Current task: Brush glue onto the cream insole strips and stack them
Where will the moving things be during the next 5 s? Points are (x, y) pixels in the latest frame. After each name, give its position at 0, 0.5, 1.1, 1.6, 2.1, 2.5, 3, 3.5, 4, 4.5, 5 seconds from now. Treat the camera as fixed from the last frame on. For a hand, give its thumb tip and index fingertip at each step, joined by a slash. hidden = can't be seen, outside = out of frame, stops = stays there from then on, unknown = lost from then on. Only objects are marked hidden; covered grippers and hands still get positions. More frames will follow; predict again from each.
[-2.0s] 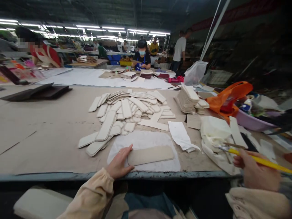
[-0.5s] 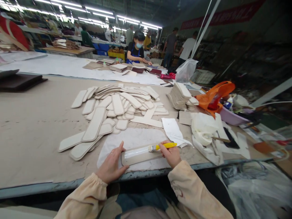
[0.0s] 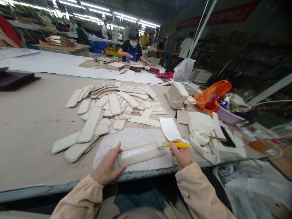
yellow-handled glue brush: (172, 145) (138, 158) (169, 148) (165, 150) (174, 149) (147, 153) (175, 147) (181, 148) (198, 122) (198, 124) (193, 128)
thin cream insole strip: (144, 121) (144, 121) (144, 121) (144, 121) (144, 121) (144, 121) (144, 121) (144, 121) (144, 121) (150, 119) (163, 128)
left hand: (123, 164)/(121, 143) (124, 166)/(122, 143) (125, 164)/(124, 144) (125, 164)/(125, 144) (125, 163)/(125, 144) (126, 164)/(125, 144) (125, 164)/(125, 145) (125, 164)/(125, 145) (132, 133)/(133, 128) (141, 121)/(144, 117) (150, 125)/(151, 127)
right hand: (171, 142)/(171, 144) (136, 155)/(136, 157) (167, 145)/(167, 147) (164, 148)/(163, 150) (171, 146)/(171, 149) (145, 150)/(144, 152) (173, 145)/(173, 147) (178, 144)/(178, 147) (203, 120)/(196, 120) (200, 122)/(192, 120) (186, 128)/(188, 126)

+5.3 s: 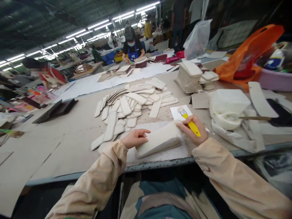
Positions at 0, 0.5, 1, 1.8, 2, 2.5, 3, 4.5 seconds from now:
yellow-handled glue brush: (190, 123) (179, 132) (179, 132) (178, 131) (177, 133) (178, 133) (180, 131) (187, 119)
beige rounded insole strip: (160, 147) (160, 147) (160, 147) (160, 147) (160, 147) (160, 147) (160, 147) (156, 140)
thin cream insole strip: (159, 138) (156, 143) (156, 145) (155, 146) (155, 146) (155, 146) (155, 145) (158, 138)
left hand: (148, 141)/(151, 134) (140, 145)/(139, 141) (141, 146)/(139, 144) (140, 145)/(139, 144) (141, 145)/(140, 145) (141, 146)/(140, 145) (145, 143)/(144, 141) (159, 136)/(157, 134)
right hand: (180, 126)/(187, 124) (171, 134)/(176, 132) (172, 135)/(175, 133) (174, 137)/(175, 134) (174, 139)/(174, 136) (175, 140)/(174, 135) (175, 139)/(176, 133) (175, 122)/(184, 118)

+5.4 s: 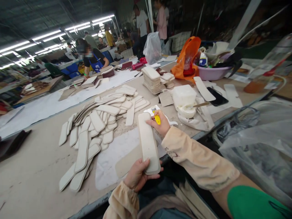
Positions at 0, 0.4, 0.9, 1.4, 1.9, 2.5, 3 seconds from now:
beige rounded insole strip: (149, 144) (149, 145) (150, 146) (150, 145) (150, 148) (151, 150) (151, 151)
thin cream insole strip: (149, 143) (149, 145) (149, 145) (149, 145) (150, 148) (150, 150) (150, 151)

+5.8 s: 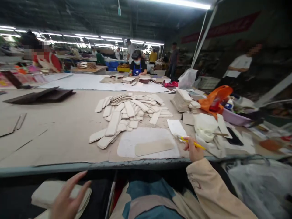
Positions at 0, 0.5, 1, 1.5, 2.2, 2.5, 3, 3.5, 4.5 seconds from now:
yellow-handled glue brush: (191, 142) (161, 142) (158, 139) (149, 143) (174, 140) (177, 140) (152, 145) (150, 146) (175, 145)
right hand: (190, 138)/(184, 139) (162, 139)/(160, 142) (158, 137)/(156, 139) (149, 140)/(147, 143) (172, 137)/(172, 140) (175, 138)/(175, 140) (151, 141)/(150, 145) (150, 143)/(149, 146) (173, 144)/(172, 143)

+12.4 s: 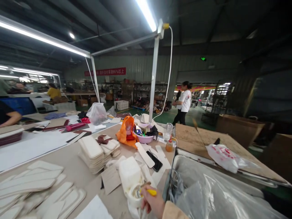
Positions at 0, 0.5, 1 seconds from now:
yellow-handled glue brush: (147, 192) (149, 197) (147, 202)
right hand: (142, 189)/(140, 197) (144, 196)/(139, 193) outside

